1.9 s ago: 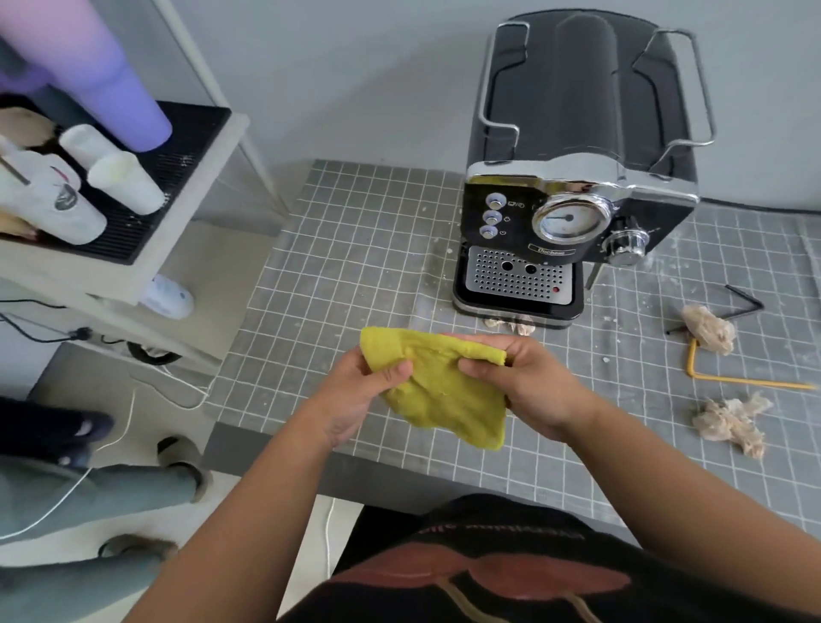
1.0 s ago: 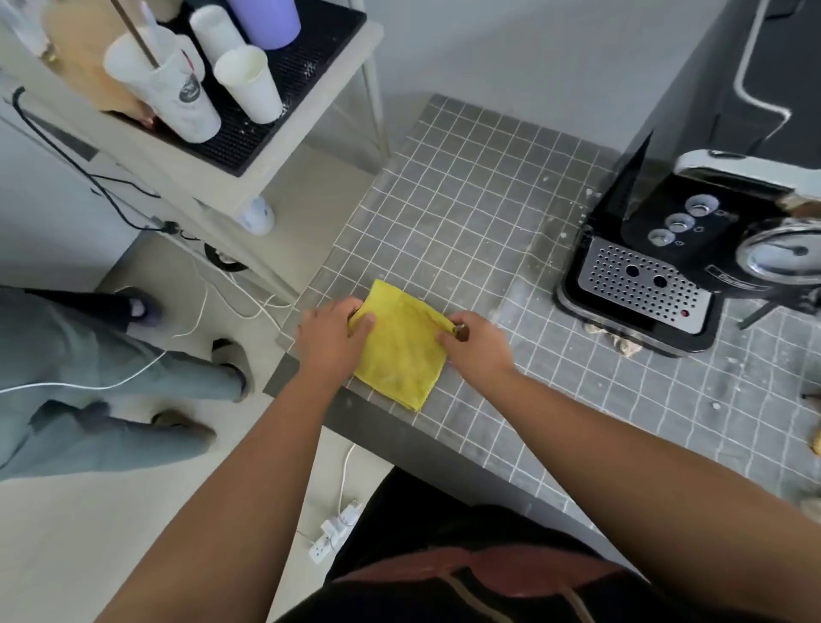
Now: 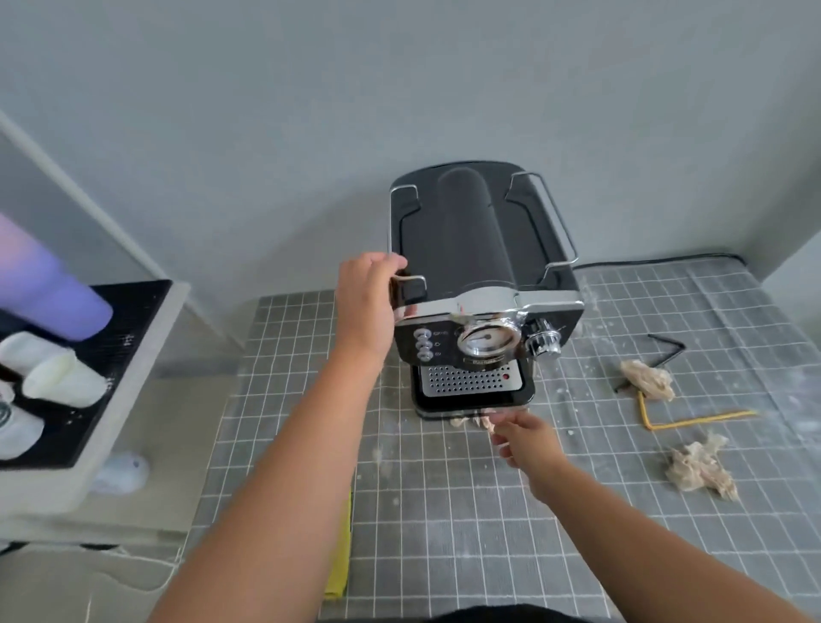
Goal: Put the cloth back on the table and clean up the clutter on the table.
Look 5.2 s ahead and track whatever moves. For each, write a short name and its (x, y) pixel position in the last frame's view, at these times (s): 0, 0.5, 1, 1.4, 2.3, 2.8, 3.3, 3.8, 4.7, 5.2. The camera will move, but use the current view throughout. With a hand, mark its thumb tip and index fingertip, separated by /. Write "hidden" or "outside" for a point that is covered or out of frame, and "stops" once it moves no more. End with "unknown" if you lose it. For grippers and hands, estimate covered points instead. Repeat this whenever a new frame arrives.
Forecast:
black espresso machine: (475, 293) (479, 291) (515, 275) (520, 270) (470, 287) (466, 294) stops
small crumpled tissue: (472, 423) (472, 423) (462, 413) (458, 418) (537, 460) (572, 483) (648, 483) (723, 482) outside outside
crumpled beige tissue wad: (647, 379) (647, 379) (647, 379) (647, 379) (647, 379) (647, 379) (648, 383) (649, 379) (639, 422) outside
ragged crumpled tissue: (700, 468) (700, 468) (700, 468) (700, 468) (700, 468) (700, 468) (669, 471) (719, 483) outside outside
yellow bent straw: (684, 421) (684, 421) (684, 421) (684, 421) (684, 421) (684, 421) (684, 421) (684, 421) (735, 434) outside
black bent straw: (668, 355) (668, 355) (668, 355) (668, 355) (668, 355) (668, 355) (668, 355) (664, 348) (696, 546) outside
left hand: (402, 255)/(407, 271) (395, 246)/(403, 243) (458, 213)/(466, 209) (473, 205)/(482, 200) (383, 249)/(394, 243) (551, 329)/(564, 313) (650, 400)/(664, 374) (675, 377)/(688, 369) (715, 451)/(713, 434) outside
right hand: (499, 428)/(491, 426) (504, 437)/(497, 437) (474, 414)/(485, 424) (476, 429)/(483, 440) (547, 464)/(548, 449) (561, 475)/(551, 459) (716, 449)/(707, 443) (779, 488)/(767, 465) outside outside

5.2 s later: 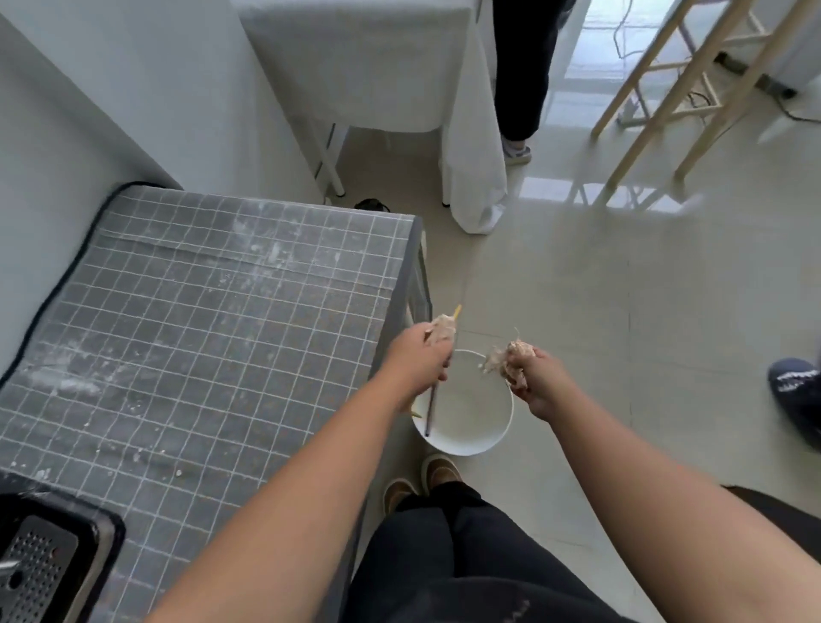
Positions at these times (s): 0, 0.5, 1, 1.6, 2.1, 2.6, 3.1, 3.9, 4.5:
small crumpled tissue: (517, 356) (477, 397) (460, 407) (460, 407) hidden hidden hidden hidden hidden
crumpled beige tissue wad: (441, 330) (454, 390) (453, 402) (453, 402) hidden hidden hidden hidden hidden
ragged crumpled tissue: (507, 365) (475, 406) (464, 413) (464, 413) hidden hidden hidden hidden hidden
black bent straw: (430, 409) (443, 416) (452, 420) (452, 420) hidden hidden hidden hidden hidden
left hand: (447, 344)/(448, 353) (464, 397)/(461, 391) (448, 367)/(456, 375) (226, 464)/(243, 450) outside outside outside outside outside
right hand: (510, 368)/(508, 353) (481, 393)/(474, 389) (492, 373)/(487, 376) (298, 374)/(277, 376) outside outside outside outside outside

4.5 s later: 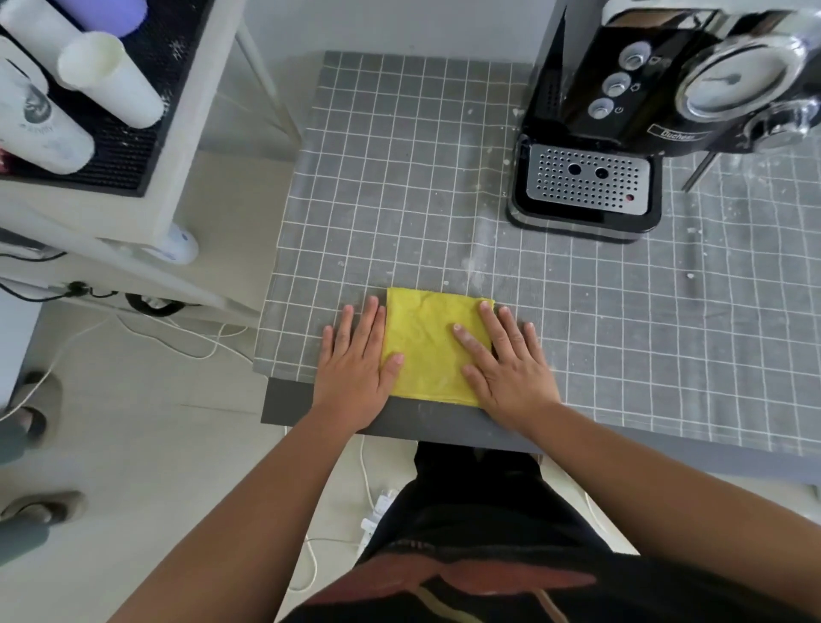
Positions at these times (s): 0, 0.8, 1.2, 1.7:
yellow cloth: (434, 347) (430, 370) (443, 370) (416, 367)
left hand: (395, 351)/(377, 307) (393, 376)/(374, 331) (419, 332)/(403, 324) (411, 354)/(405, 312)
right hand: (467, 361)/(460, 321) (463, 388)/(458, 345) (480, 351)/(485, 343) (430, 363)/(431, 320)

